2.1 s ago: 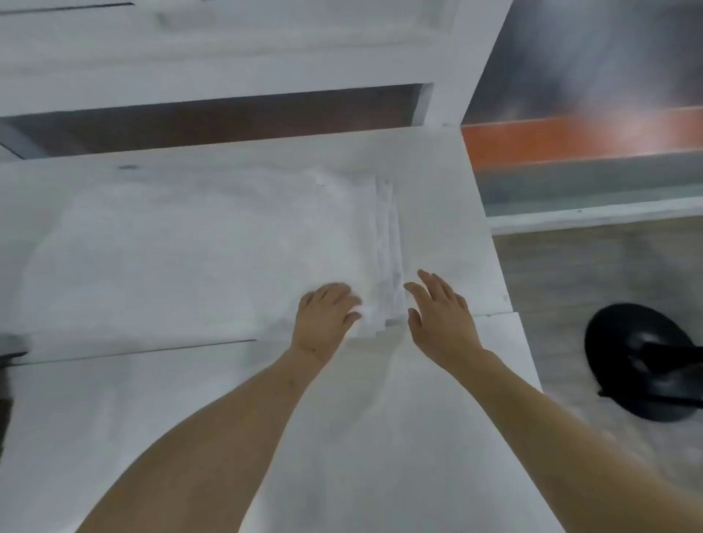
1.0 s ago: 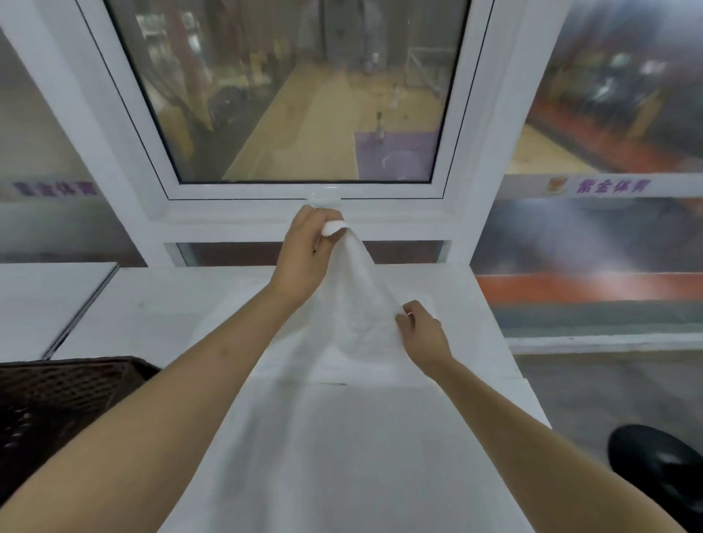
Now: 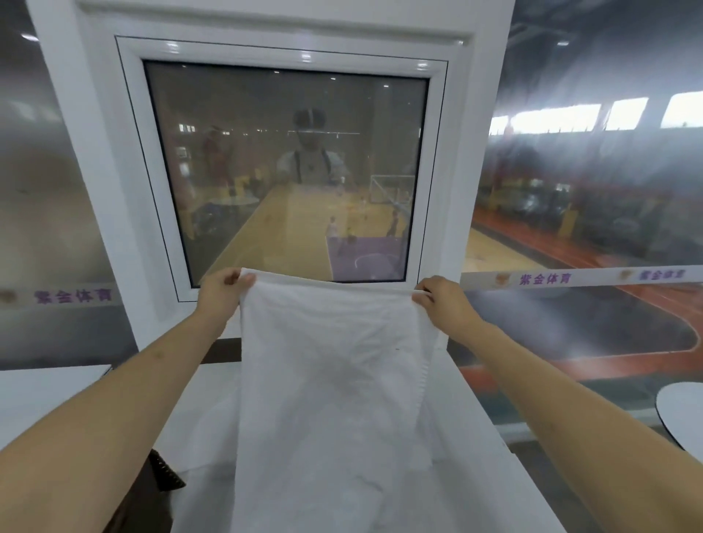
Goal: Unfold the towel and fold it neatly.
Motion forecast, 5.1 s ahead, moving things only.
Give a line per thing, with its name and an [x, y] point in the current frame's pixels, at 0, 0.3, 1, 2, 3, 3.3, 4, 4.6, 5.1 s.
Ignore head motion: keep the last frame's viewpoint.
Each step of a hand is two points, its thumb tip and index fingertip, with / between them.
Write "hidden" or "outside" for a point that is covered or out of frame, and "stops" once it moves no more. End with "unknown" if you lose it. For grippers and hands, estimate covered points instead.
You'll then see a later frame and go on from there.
white towel: [330, 401] [333, 349] [351, 521] outside outside outside outside outside outside
left hand: [252, 276]/[253, 282] [234, 223]/[240, 226] [214, 460]/[224, 469] outside [266, 527]/outside [260, 532]/[261, 532] outside outside outside
right hand: [416, 294]/[426, 306] [427, 237]/[431, 248] [464, 466]/[465, 479] outside [405, 505]/[407, 513] [405, 512]/[406, 509] outside outside outside

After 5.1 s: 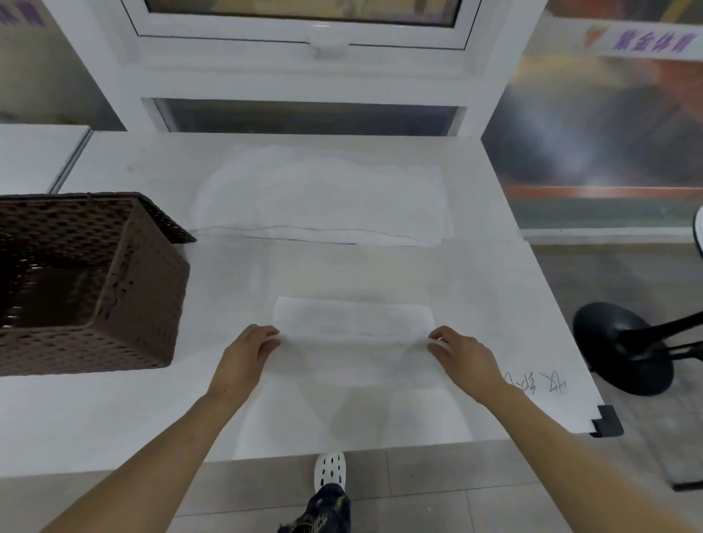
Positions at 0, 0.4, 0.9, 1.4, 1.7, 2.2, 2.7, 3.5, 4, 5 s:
white towel: [354, 346] [356, 335] [348, 331] [347, 347] [350, 351] [362, 346] [356, 263] [344, 317] [342, 306] [351, 311]
left hand: [273, 341]/[275, 335] [284, 292]/[288, 293] [314, 321]/[313, 311] [309, 325]/[302, 299] [308, 316]/[284, 295] [332, 285]/[325, 288] [341, 219]/[330, 226] [313, 351]/[306, 347] [314, 290]/[303, 279] [346, 310]/[338, 286]
right hand: [434, 343]/[434, 343] [425, 304]/[427, 304] [381, 326]/[375, 305] [377, 348]/[380, 329] [373, 343]/[372, 318] [372, 312]/[377, 290] [382, 225]/[378, 217] [375, 345]/[375, 337] [364, 294]/[374, 297] [363, 314]/[367, 287]

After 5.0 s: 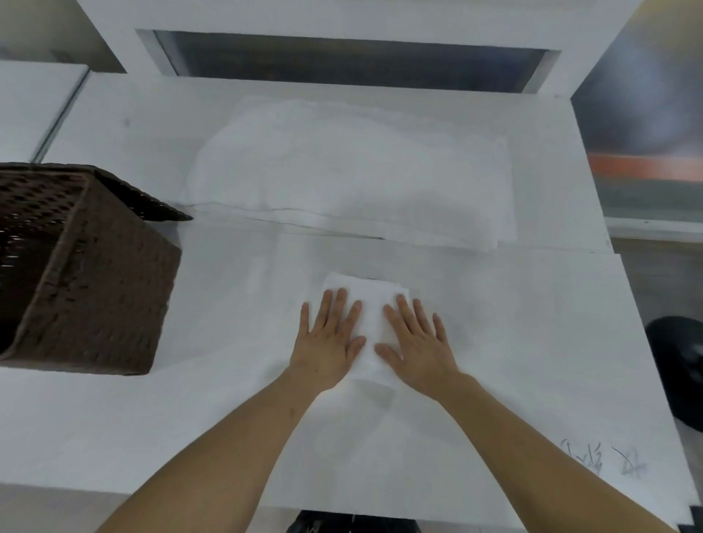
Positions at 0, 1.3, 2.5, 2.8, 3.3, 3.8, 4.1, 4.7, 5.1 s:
white towel: [367, 327] [221, 267] [219, 247] stops
white towel: [354, 174] [354, 174] [354, 174] [354, 174] [357, 170] [356, 164] [359, 163] [385, 130] [395, 49]
left hand: [359, 334]/[352, 299] [203, 315]/[195, 282] [341, 269]/[342, 247] [418, 252]/[419, 236] [463, 239]/[472, 228] [484, 216]/[474, 218] [481, 181]/[481, 185] outside unknown
right hand: [380, 341]/[390, 304] [235, 297]/[248, 263] [408, 276]/[414, 254] [475, 255]/[476, 239] [508, 258]/[506, 242] [519, 247]/[520, 229] [525, 238]/[526, 218] [476, 84]/[517, 46] outside

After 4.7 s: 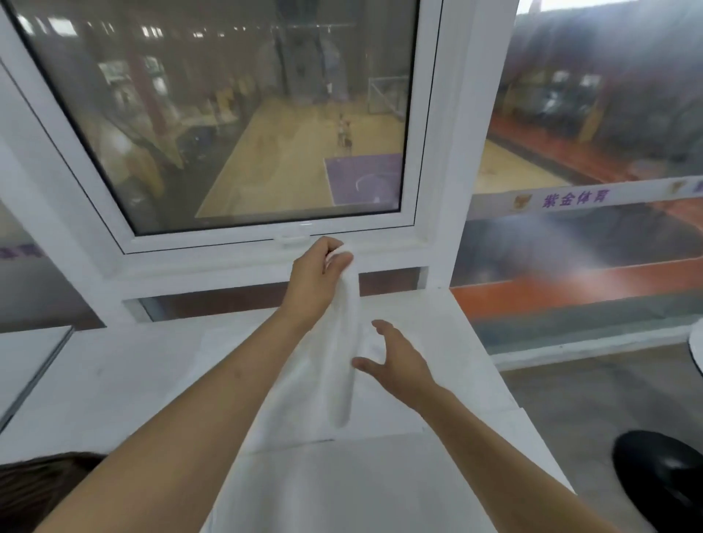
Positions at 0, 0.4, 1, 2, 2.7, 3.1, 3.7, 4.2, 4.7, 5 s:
white towel: [308, 379] [299, 352] [346, 347] [340, 365] [323, 350] [293, 290] [310, 444] outside outside outside
left hand: [345, 254]/[345, 257] [284, 178]/[285, 184] [207, 141]/[221, 150] [248, 228]/[252, 237] [215, 248]/[213, 250] [77, 73]/[85, 78] [28, 443]/[52, 445] outside outside outside
right hand: [352, 358]/[374, 323] [303, 373]/[312, 343] [391, 332]/[411, 326] [431, 358]/[438, 358] [402, 259]/[409, 261] [413, 72]/[411, 76] [491, 408]/[486, 420] outside outside outside

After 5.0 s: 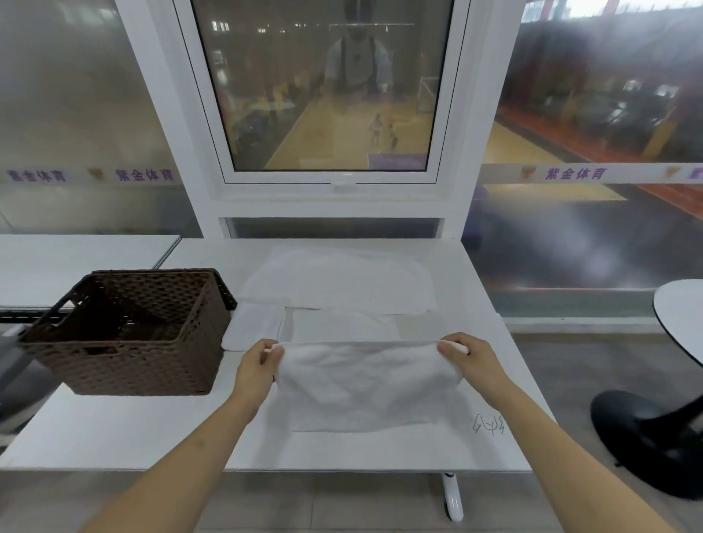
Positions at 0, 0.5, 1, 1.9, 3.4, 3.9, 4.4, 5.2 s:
white towel: [366, 379] [376, 397] [374, 416] [356, 396] [355, 386] stops
left hand: [280, 348]/[283, 354] [280, 382]/[286, 385] [280, 371]/[285, 377] [303, 340]/[304, 345] [303, 315]/[304, 320] [304, 312]/[300, 319] [320, 356]/[322, 350] [313, 404]/[306, 392]
right hand: [441, 344]/[438, 348] [472, 390]/[468, 392] [453, 377]/[449, 380] [391, 340]/[389, 343] [394, 320]/[395, 323] [397, 323]/[399, 323] [375, 363]/[375, 354] [390, 408]/[389, 394]

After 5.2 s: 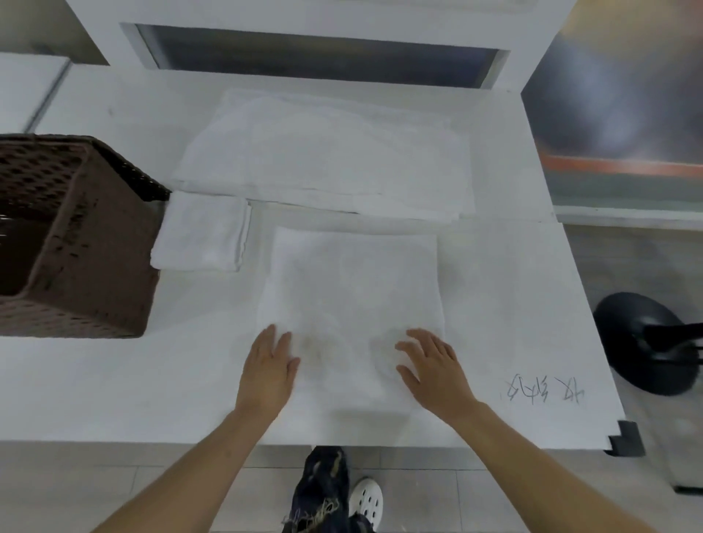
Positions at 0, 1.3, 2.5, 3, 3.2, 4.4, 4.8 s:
white towel: [354, 316] [350, 319] [353, 308] [359, 312] [360, 317] [388, 205] [384, 177]
left hand: [293, 358]/[283, 336] [260, 419]/[270, 406] [271, 246]/[275, 239] [318, 312]/[323, 289] [315, 298]/[313, 272] [366, 133]/[357, 138] [321, 171]/[312, 165]
right hand: [401, 368]/[400, 348] [427, 402]/[424, 401] [426, 257]/[425, 248] [384, 300]/[379, 275] [389, 315]/[395, 291] [448, 169]/[451, 159] [462, 178]/[460, 180]

